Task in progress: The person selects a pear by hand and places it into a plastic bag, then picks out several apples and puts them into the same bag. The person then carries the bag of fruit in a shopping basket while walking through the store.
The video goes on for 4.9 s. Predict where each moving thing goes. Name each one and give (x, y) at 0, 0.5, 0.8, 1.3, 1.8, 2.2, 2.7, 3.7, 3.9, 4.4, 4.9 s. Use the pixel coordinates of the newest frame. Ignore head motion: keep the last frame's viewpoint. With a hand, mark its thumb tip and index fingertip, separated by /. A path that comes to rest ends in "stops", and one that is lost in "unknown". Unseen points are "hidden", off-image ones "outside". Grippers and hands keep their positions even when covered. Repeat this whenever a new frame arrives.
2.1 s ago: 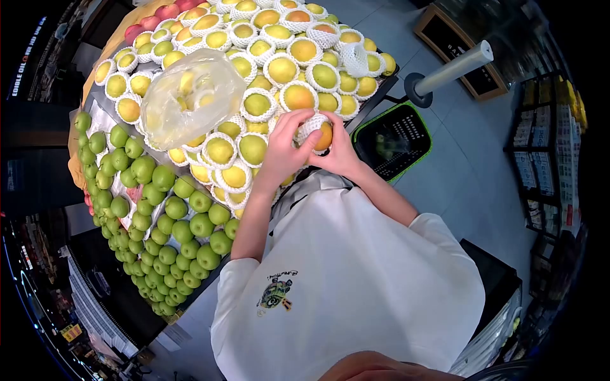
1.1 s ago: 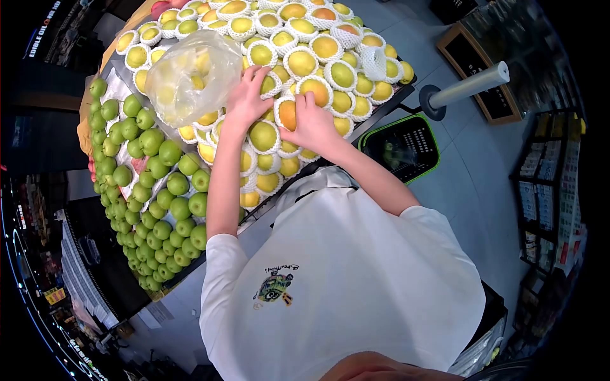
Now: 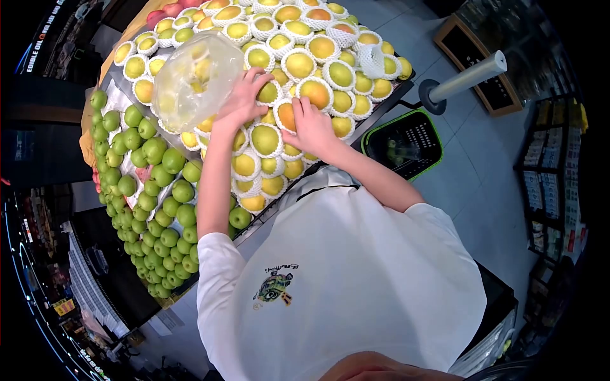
clear plastic bag: (197, 81) (197, 81) (197, 81) (202, 91) (176, 115) (184, 133) (243, 136) (155, 96) (170, 125) stops
yellow-green pear: hidden hidden hidden hidden hidden (212, 90) (258, 119) (247, 177) (260, 167) (314, 149) (380, 119)
left hand: (263, 109)/(273, 79) (266, 111)/(274, 81) (277, 114)/(279, 101) (200, 84)/(196, 75) (186, 104)/(181, 86) (218, 99)/(197, 74) (252, 126)/(238, 108) (205, 193)/(253, 152) (221, 181)/(265, 142) (279, 137)/(317, 136) (327, 123)/(347, 137)
right hand: (286, 132)/(298, 102) (285, 131)/(292, 96) (291, 136)/(289, 104) (293, 135)/(290, 107) (293, 137)/(291, 108) (290, 125)/(302, 93) (304, 97)/(303, 96) (202, 56)/(205, 55) (228, 81)/(234, 72) (314, 173)/(308, 130) (408, 117)/(361, 106)

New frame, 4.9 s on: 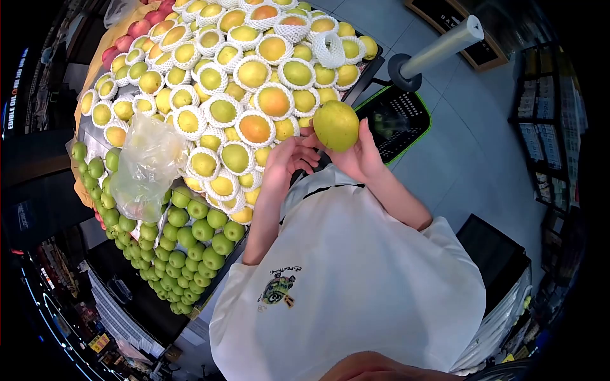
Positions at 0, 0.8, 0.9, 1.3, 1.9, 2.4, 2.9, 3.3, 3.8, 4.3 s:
yellow-green pear: (336, 126) (349, 93) (349, 94) (363, 80) (337, 47) (332, 53) stops
white foam net sleeve: (328, 50) (328, 50) (328, 50) (328, 50) (316, 45) (313, 49) (317, 52) (315, 56) (315, 55) (327, 55)
left hand: (285, 137)/(311, 144) (339, 97)/(339, 87) (339, 98)/(340, 88) (339, 57)/(328, 54) (314, 43)/(308, 39) (317, 50)/(311, 43) (317, 51)/(309, 35) (313, 52)/(309, 45) (327, 54)/(316, 45) (351, 67)/(316, 31)
right hand: (367, 119)/(315, 114) (351, 115)/(358, 76) (360, 118)/(361, 78) (363, 81)/(360, 69) (332, 60)/(351, 39) (331, 66)/(336, 41) (334, 68)/(333, 46) (335, 69)/(334, 44) (332, 68)/(330, 41) (353, 51)/(348, 34)

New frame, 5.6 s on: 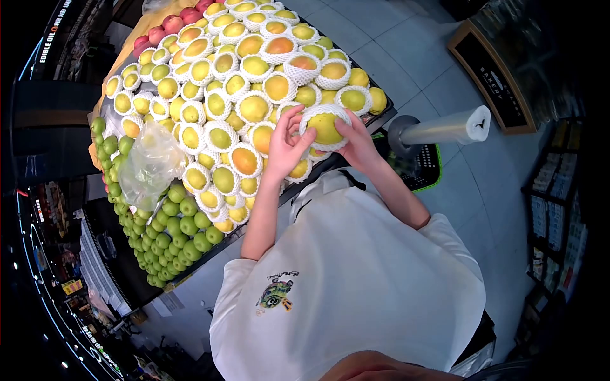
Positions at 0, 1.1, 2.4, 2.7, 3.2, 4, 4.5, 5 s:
yellow-green pear: (325, 128) (323, 95) (325, 93) stops
white foam net sleeve: (325, 124) (319, 93) (321, 91) stops
left hand: (313, 131)/(305, 108) (304, 153)/(310, 150) (279, 188)/(283, 183) (257, 197)/(255, 192) (226, 191)/(215, 184) (236, 210)/(220, 204) (220, 201)/(192, 196) (209, 182)/(181, 181)
right hand: (338, 120)/(326, 109) (312, 107)/(326, 79) (310, 108)/(325, 77) (311, 107)/(328, 76) (316, 107)/(331, 79) (234, 177)/(225, 165) (247, 161)/(246, 149) (254, 160)/(247, 149)

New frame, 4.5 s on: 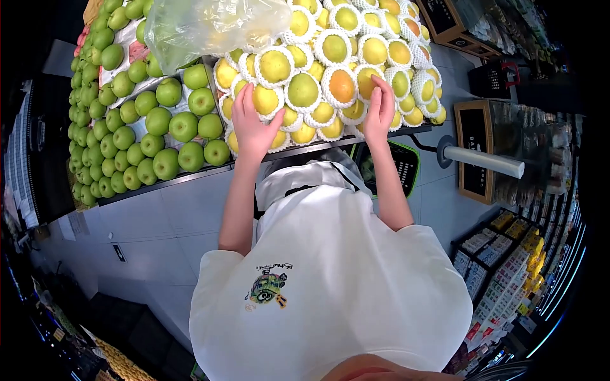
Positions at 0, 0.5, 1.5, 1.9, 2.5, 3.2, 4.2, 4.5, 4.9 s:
clear plastic bag: (215, 29) (215, 29) (152, 39) (165, 87) (165, 94) stops
left hand: (283, 110)/(254, 85) (298, 81)/(260, 57) (148, 72)/(151, 74) (149, 122)/(150, 118) (297, 79)/(269, 58) (297, 71)/(286, 47) (297, 69)/(283, 48) unknown
right hand: (371, 90)/(373, 79) (372, 93)/(377, 81) (356, 87)/(355, 78) (352, 86)/(350, 81) (332, 87)/(342, 72) (322, 55)/(334, 28) (327, 66)/(347, 42) (326, 64)/(347, 40) (325, 72)/(348, 43)

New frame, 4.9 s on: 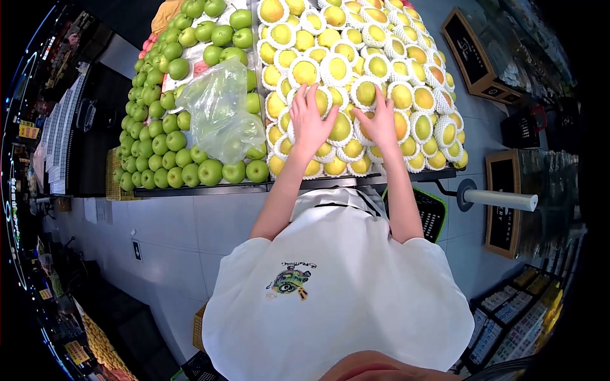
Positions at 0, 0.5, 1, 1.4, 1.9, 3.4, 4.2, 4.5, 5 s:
left hand: (336, 108)/(317, 86) (329, 114)/(308, 95) (331, 116)/(310, 95) (324, 122)/(298, 104) (318, 138)/(299, 120) (443, 111)/(445, 93) (434, 116)/(436, 89) (442, 115)/(443, 91) (458, 112)/(456, 100)
right hand: (356, 112)/(376, 88) (367, 122)/(375, 109) (366, 124)/(375, 110) (364, 126)/(377, 110) (368, 127)/(379, 111) (446, 111)/(451, 93) (444, 119)/(448, 89) (448, 113)/(455, 95) (452, 103)/(453, 103)

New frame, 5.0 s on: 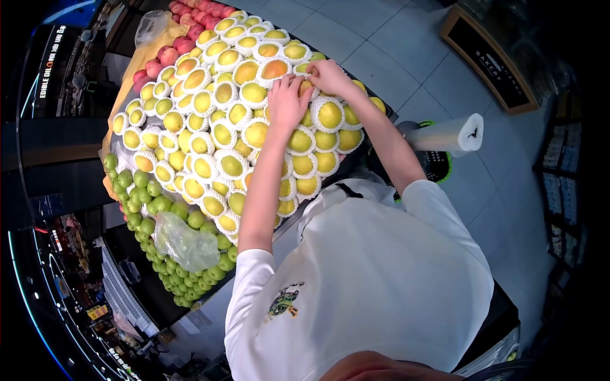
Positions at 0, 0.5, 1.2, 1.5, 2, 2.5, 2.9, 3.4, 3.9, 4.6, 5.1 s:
left hand: (313, 90)/(302, 79) (308, 95)/(292, 81) (307, 89)/(291, 77) (290, 94)/(280, 91) (290, 99)/(283, 89) (294, 93)/(287, 85) (303, 99)/(289, 82) (302, 106)/(286, 87) (315, 175)/(310, 166) (317, 226)/(317, 222) (312, 232)/(312, 228)
right hand: (309, 78)/(311, 75) (308, 74)/(309, 71) (311, 77)/(310, 72) (308, 82)/(302, 75) (296, 91)/(296, 82) (309, 69)/(308, 64) (314, 74)/(314, 68) (368, 150)/(366, 149) (390, 189)/(393, 185) (386, 219)/(388, 219) (388, 220)/(390, 219)

